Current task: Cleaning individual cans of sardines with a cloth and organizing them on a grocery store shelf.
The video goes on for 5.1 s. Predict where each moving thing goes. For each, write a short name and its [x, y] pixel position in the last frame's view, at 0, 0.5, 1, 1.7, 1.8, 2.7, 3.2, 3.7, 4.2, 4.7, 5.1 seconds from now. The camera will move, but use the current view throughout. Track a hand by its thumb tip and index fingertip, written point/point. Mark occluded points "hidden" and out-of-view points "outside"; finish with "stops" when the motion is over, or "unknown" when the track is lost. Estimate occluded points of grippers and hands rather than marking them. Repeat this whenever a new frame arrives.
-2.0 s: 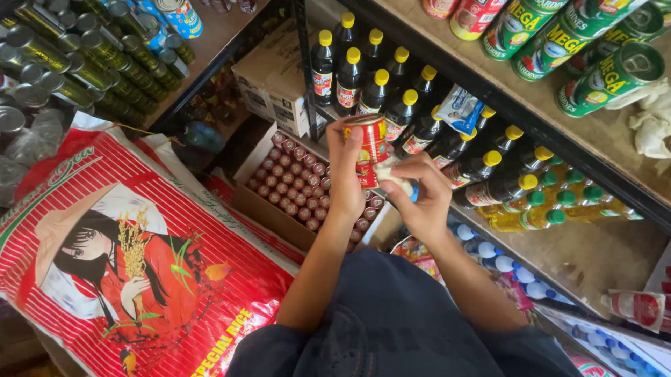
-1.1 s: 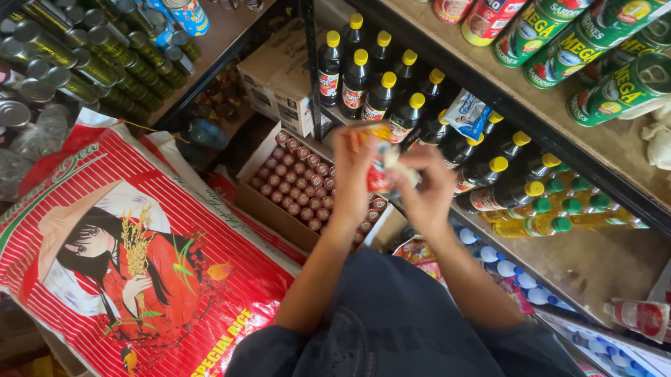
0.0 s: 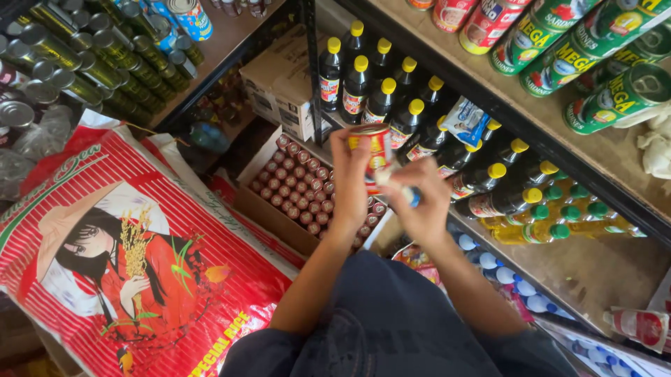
red sardine can: [372, 158] [373, 160] [380, 165] [395, 176] [381, 165] [384, 174] [384, 174] [377, 171] [369, 169] [369, 170] [375, 178]
small white and blue cloth: [397, 186] [396, 190] [398, 188] [420, 157] [404, 175] [405, 164] [403, 176] [397, 176] [397, 185] [399, 187] [398, 172]
left hand: [370, 139]/[363, 128] [374, 142]/[371, 133] [379, 145]/[380, 131] [397, 156]/[398, 142] [385, 145]/[382, 128] [378, 154]/[389, 144] [380, 149]/[389, 137] [375, 148]/[382, 135] [363, 148]/[357, 134] [366, 153]/[359, 143] [364, 155]/[374, 146]
right hand: [381, 186]/[392, 180] [383, 189]/[393, 186] [387, 190]/[396, 182] [411, 160]/[421, 153] [392, 180]/[402, 171] [392, 168]/[405, 163] [388, 181]/[402, 173] [382, 183]/[399, 174] [382, 189]/[396, 184] [381, 184]/[394, 181] [385, 174]/[397, 169]

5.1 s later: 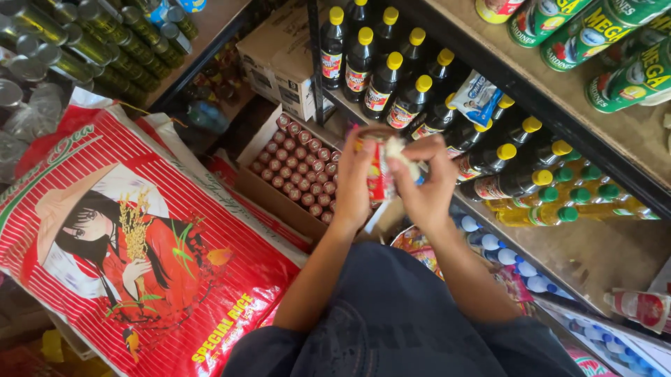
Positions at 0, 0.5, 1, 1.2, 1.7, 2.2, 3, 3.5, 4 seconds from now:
red sardine can: [379, 164] [377, 168] [378, 165] [371, 154] [369, 156] [370, 156] [372, 160] [364, 149] [366, 146]
small white and blue cloth: [403, 158] [399, 153] [399, 156] [395, 181] [402, 179] [394, 177] [394, 158] [387, 150] [390, 158]
left hand: [367, 140]/[378, 130] [374, 144]/[373, 130] [377, 142]/[374, 129] [361, 134]/[363, 121] [362, 134]/[363, 117] [358, 136]/[365, 127] [368, 138]/[370, 123] [355, 129]/[358, 121] [350, 122]/[363, 118]
right hand: [389, 160]/[402, 154] [386, 160]/[399, 153] [383, 162]/[398, 154] [380, 182]/[389, 175] [387, 181]/[399, 175] [378, 179]/[392, 174] [381, 164]/[392, 159] [373, 157]/[386, 149] [375, 166]/[389, 158]

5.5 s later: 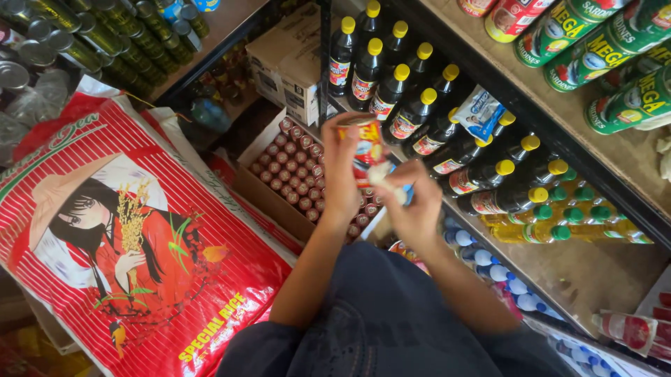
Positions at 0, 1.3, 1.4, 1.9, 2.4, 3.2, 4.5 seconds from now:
red sardine can: [363, 152] [399, 174] [387, 170] [386, 171] [382, 168] [378, 153] [362, 147]
small white and blue cloth: [390, 183] [418, 146] [407, 161] [408, 161] [403, 157] [409, 152] [387, 177]
left hand: [356, 128]/[355, 113] [394, 150]/[399, 133] [380, 143]/[387, 126] [383, 142]/[387, 127] [377, 145]/[383, 131] [370, 130]/[368, 114] [354, 121]/[350, 108]
right hand: [373, 187]/[386, 183] [405, 149]/[418, 145] [393, 169]/[404, 162] [393, 167]/[404, 163] [390, 162]/[402, 159] [393, 150]/[406, 146] [369, 184]/[384, 179]

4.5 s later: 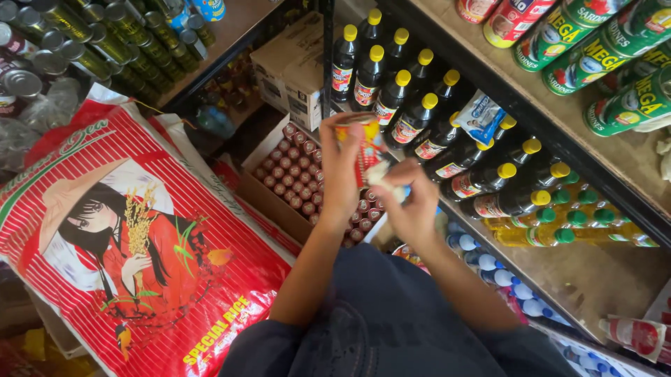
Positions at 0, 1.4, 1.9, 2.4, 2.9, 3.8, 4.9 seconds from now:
red sardine can: [363, 151] [382, 165] [378, 163] [387, 165] [384, 167] [393, 179] [387, 175]
small white and blue cloth: [387, 181] [406, 161] [406, 161] [412, 156] [409, 160] [416, 150] [409, 164]
left hand: [356, 125]/[352, 114] [375, 137]/[385, 127] [378, 137]/[378, 123] [397, 143]/[390, 126] [397, 145]/[386, 127] [396, 155]/[394, 141] [392, 152]/[390, 136]
right hand: [370, 188]/[384, 183] [394, 162]/[404, 163] [394, 165]/[404, 163] [399, 157]/[411, 157] [396, 162]/[406, 160] [406, 150]/[414, 149] [395, 166]/[406, 166]

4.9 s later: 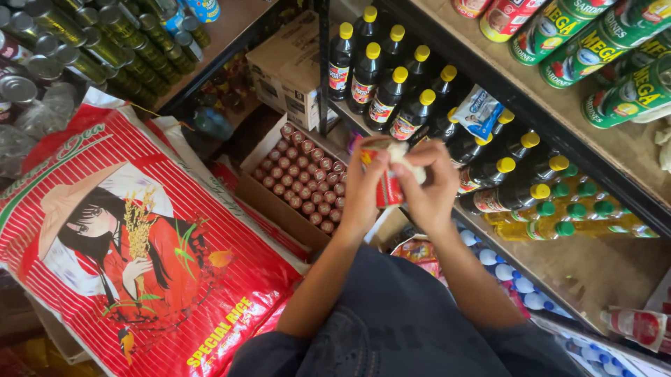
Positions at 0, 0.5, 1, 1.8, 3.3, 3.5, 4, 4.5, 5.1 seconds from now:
red sardine can: [385, 174] [382, 172] [376, 165] [389, 173] [392, 179] [362, 159] [366, 152] [371, 157] [395, 177]
small white and blue cloth: [407, 162] [405, 167] [401, 164] [412, 147] [416, 148] [391, 184] [389, 181] [396, 172] [425, 148]
left hand: [390, 151]/[387, 134] [389, 150]/[386, 133] [376, 141]/[369, 124] [389, 150]/[386, 136] [399, 155]/[398, 143] [357, 135]/[346, 128] [361, 127]/[356, 120] [375, 131]/[371, 122] [397, 159]/[397, 138]
right hand: [393, 165]/[404, 164] [392, 173]/[404, 171] [388, 169]/[400, 167] [399, 149]/[409, 146] [402, 148]/[413, 149] [375, 190]/[388, 185] [373, 187]/[388, 183] [382, 178]/[397, 175] [414, 150]/[422, 145]

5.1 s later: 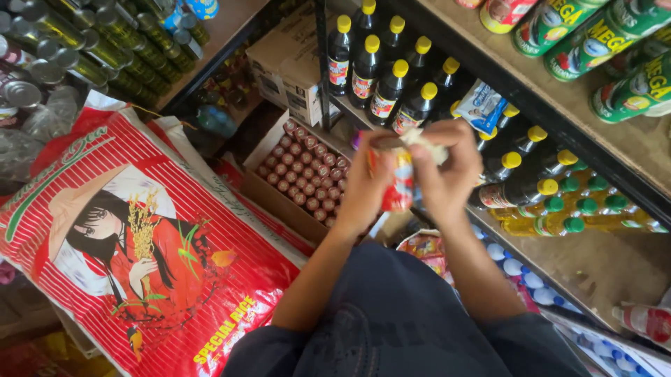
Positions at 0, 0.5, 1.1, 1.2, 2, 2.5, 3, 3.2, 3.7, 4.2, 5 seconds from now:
red sardine can: [393, 175] [390, 168] [398, 173] [396, 175] [399, 178] [406, 182] [399, 185] [396, 184] [399, 181] [401, 177] [393, 161]
small white and blue cloth: [423, 146] [416, 169] [415, 178] [412, 175] [415, 169] [423, 192] [418, 179] [414, 193] [418, 171] [422, 183] [425, 190]
left hand: [394, 157]/[395, 134] [413, 177]/[400, 141] [417, 176]/[407, 150] [413, 180]/[408, 151] [409, 185]/[404, 156] [422, 190]/[415, 160] [417, 183]/[406, 166] [415, 190]/[405, 163] [414, 178]/[405, 162] [412, 176]/[409, 156] [403, 147]/[393, 136]
right hand: [411, 148]/[420, 142] [415, 172]/[415, 165] [396, 179]/[400, 176] [400, 177]/[403, 173] [413, 171]/[416, 171] [410, 198]/[409, 191] [408, 178]/[406, 175] [398, 191]/[395, 186] [408, 170]/[412, 167] [403, 181]/[404, 180] [415, 176]/[417, 180]

